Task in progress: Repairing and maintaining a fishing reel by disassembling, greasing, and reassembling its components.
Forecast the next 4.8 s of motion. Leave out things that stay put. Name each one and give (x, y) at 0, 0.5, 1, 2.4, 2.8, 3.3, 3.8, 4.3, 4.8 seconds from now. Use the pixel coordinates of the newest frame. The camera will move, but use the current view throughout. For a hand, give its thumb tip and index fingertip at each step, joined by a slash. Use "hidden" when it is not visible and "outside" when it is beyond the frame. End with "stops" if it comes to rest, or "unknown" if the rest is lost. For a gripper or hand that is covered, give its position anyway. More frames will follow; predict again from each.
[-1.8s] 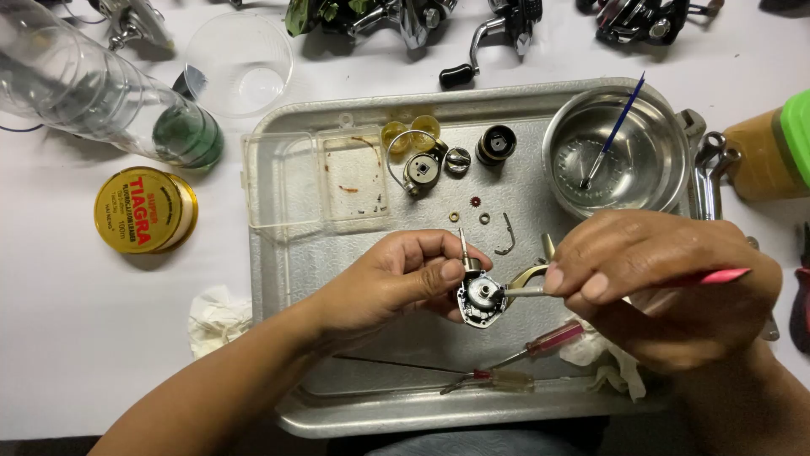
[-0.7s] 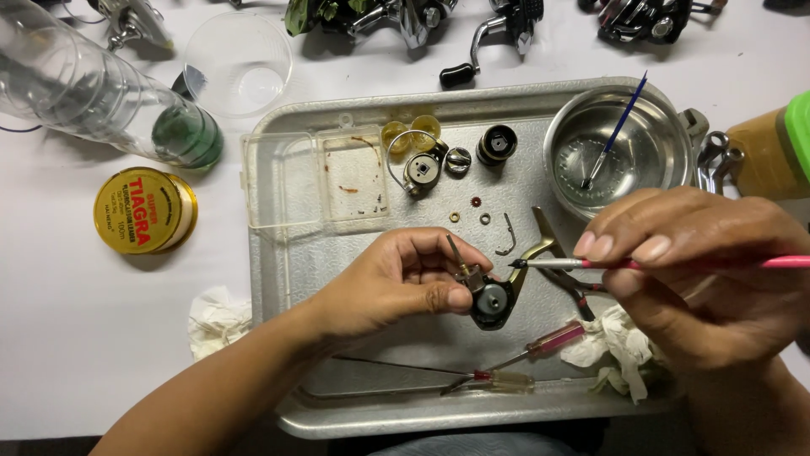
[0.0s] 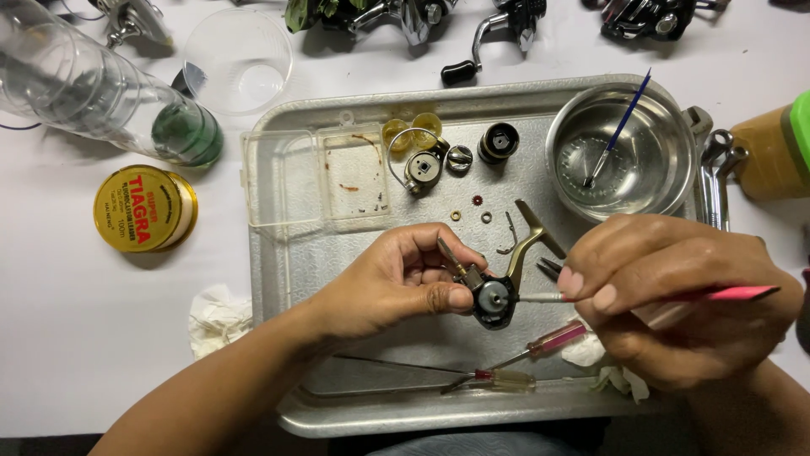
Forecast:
gold fishing reel body: (495, 295) (494, 295) (493, 295) (490, 293) (491, 291) (496, 290) (493, 276) (476, 268) (480, 262)
pink-handled brush: (639, 296) (626, 302) (645, 315) (608, 324) (617, 331) (649, 297) (673, 282) (671, 285) (715, 252)
left hand: (466, 300)/(469, 268) (468, 295)/(482, 265) (468, 291)/(484, 264) (465, 305)/(456, 272) (464, 304)/(456, 269) (466, 304)/(466, 267) (464, 288)/(464, 253) (454, 273)/(450, 245) (455, 267)/(461, 236)
right hand: (598, 336)/(598, 301) (565, 318)/(577, 306) (585, 339)/(594, 321) (540, 316)/(556, 311) (566, 333)/(566, 319) (589, 296)/(598, 286) (610, 290)/(633, 267) (657, 306)/(607, 293) (729, 268)/(656, 265)

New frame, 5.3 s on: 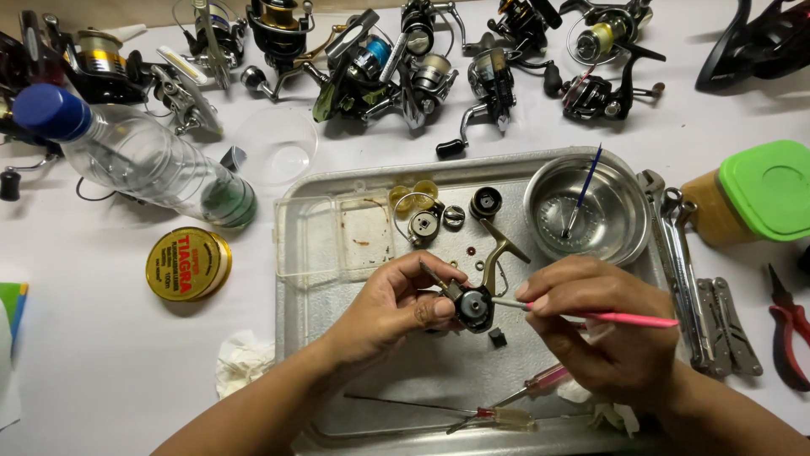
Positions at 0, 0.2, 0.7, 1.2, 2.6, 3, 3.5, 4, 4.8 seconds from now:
gold fishing reel body: (475, 304) (475, 304) (475, 309) (474, 307) (300, 213) (318, 296) (321, 298) (323, 275) (434, 236)
pink-handled brush: (585, 313) (578, 329) (579, 335) (602, 295) (426, 120) (372, 184) (377, 195) (382, 205) (382, 205)
left hand: (452, 307)/(458, 282) (452, 306)/(460, 281) (452, 306)/(464, 285) (449, 307)/(458, 284) (267, 244)/(262, 213) (290, 319)/(288, 288) (293, 316)/(293, 290) (295, 293)/(294, 268) (411, 246)/(406, 228)
right hand: (535, 317)/(541, 311) (533, 337)/(533, 331) (524, 340)/(533, 328) (551, 303)/(562, 291) (445, 162)/(426, 115) (379, 197)/(374, 181) (387, 202)/(376, 185) (450, 181)/(452, 180) (467, 310)/(458, 299)

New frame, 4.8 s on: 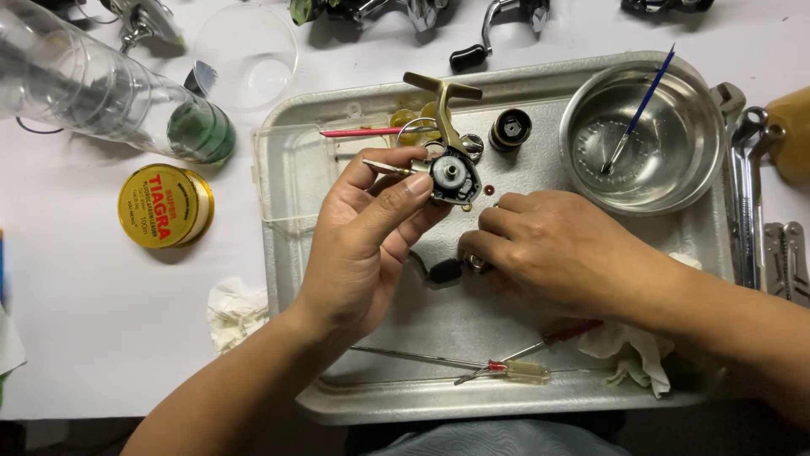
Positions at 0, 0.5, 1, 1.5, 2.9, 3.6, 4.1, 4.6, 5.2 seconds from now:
gold fishing reel body: (451, 171) (476, 194) (512, 246) (506, 257) (512, 243) (510, 238) (516, 245) (513, 248) (517, 238)
gold reel side cover: (475, 260) (500, 301) (548, 253) (533, 263) (523, 252) (517, 248) (527, 259) (520, 263) (527, 252)
left hand: (421, 184)/(416, 160) (447, 211)/(443, 183) (485, 278)/(473, 236) (491, 296)/(482, 246) (487, 279)/(475, 235) (491, 271)/(469, 213) (501, 285)/(477, 228) (505, 287)/(463, 231) (495, 275)/(446, 223)
right hand: (487, 257)/(477, 244) (515, 304)/(494, 287) (537, 274)/(544, 221) (529, 279)/(537, 235) (526, 283)/(533, 202) (528, 270)/(555, 220) (524, 285)/(529, 231) (516, 283)/(516, 238) (524, 267)/(516, 228)

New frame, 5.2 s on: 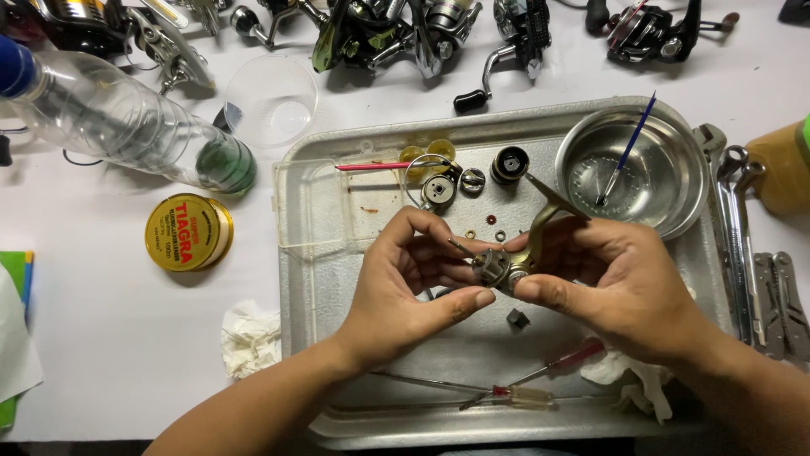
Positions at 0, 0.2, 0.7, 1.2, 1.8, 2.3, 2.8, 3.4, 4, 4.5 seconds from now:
gold fishing reel body: (510, 265) (510, 268) (511, 270) (510, 274) (509, 275) (503, 265) (499, 262) (395, 186) (309, 151) (288, 149)
gold reel side cover: (518, 277) (517, 278) (520, 280) (521, 280) (520, 280) (513, 274) (502, 273) (400, 195) (313, 155) (293, 152)
left hand: (490, 298)/(445, 250) (483, 295)/(448, 243) (484, 299)/(447, 247) (489, 308)/(448, 256) (489, 308)/(448, 258) (490, 299)/(477, 238) (489, 292)/(487, 251) (386, 218)/(376, 173) (306, 175)/(291, 136) (287, 173)/(271, 135)
right hand: (517, 292)/(510, 256) (519, 289)/(508, 254) (520, 290)/(506, 255) (526, 281)/(494, 242) (525, 280)/(493, 243) (514, 290)/(504, 242) (516, 287)/(503, 232) (574, 221)/(570, 210) (409, 219)/(403, 208) (382, 190)/(376, 198)

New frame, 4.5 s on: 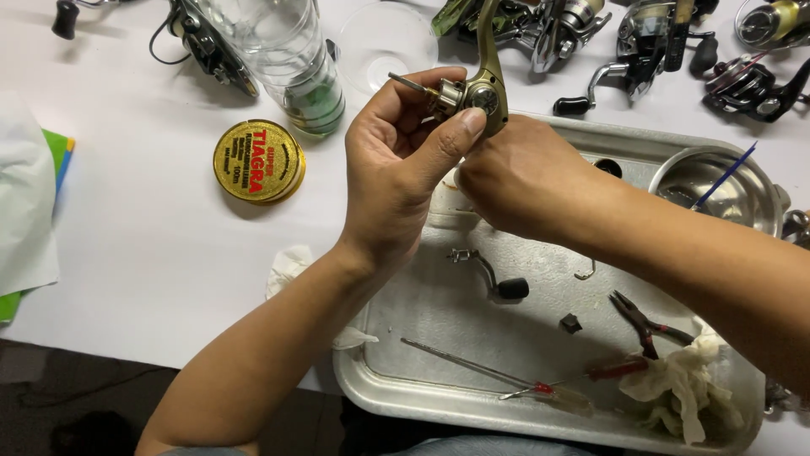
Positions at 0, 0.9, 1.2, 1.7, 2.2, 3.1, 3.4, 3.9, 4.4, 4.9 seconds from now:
gold fishing reel body: (480, 95) (518, 126) (578, 217) (593, 247) (593, 250) (589, 247) (586, 244) (573, 231) (565, 223) (569, 228)
gold reel side cover: (483, 100) (522, 132) (581, 226) (596, 257) (597, 260) (591, 254) (588, 250) (575, 237) (567, 228) (571, 234)
tiny screw: hidden hidden (635, 241) (610, 243) (608, 247) hidden hidden hidden hidden hidden
left hand: (474, 119)/(460, 77) (511, 147)/(500, 111) (573, 236)/(569, 197) (587, 267)/(577, 233) (590, 273)/(579, 238) (582, 266)/(575, 232) (579, 259)/(572, 228) (565, 246)/(558, 213) (560, 235)/(551, 203) (563, 239)/(558, 205)
right hand: (486, 167)/(478, 174) (550, 226)/(554, 219) (644, 242)/(645, 249) (625, 245)/(617, 246) (617, 249)/(620, 248) (639, 237)/(641, 232) (643, 231)/(645, 232) (716, 223)/(721, 225) (632, 374)/(626, 356) (625, 364)/(626, 353)

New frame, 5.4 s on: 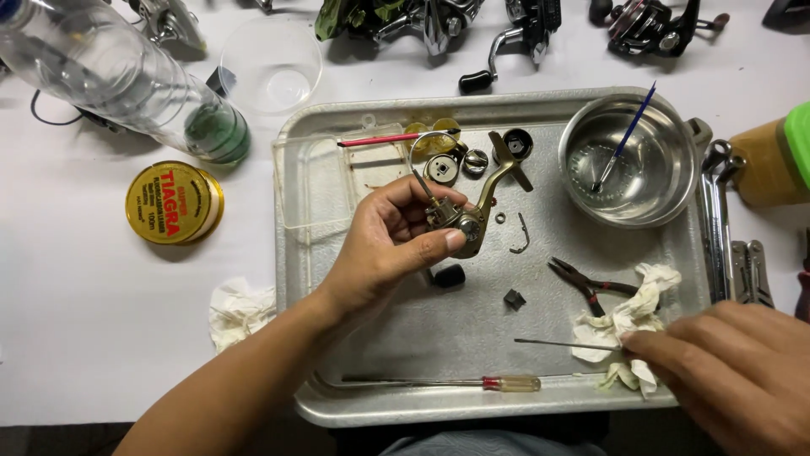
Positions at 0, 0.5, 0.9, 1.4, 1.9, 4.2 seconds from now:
gold fishing reel body: (466, 225) (475, 240) (467, 228) (469, 227) (467, 227) (474, 237)
red-handled screwdriver: (623, 350) (700, 298) (598, 324) (539, 350) (526, 350) (526, 350)
left hand: (462, 240)/(458, 206) (469, 254)/(448, 230) (461, 244)/(438, 221) (462, 243)/(442, 220) (461, 242)/(431, 221) (468, 246)/(446, 222)
right hand: (657, 369)/(631, 331) (730, 327)/(721, 277) (616, 339)/(610, 313) (543, 361)/(552, 352) (489, 380)/(516, 377) unknown

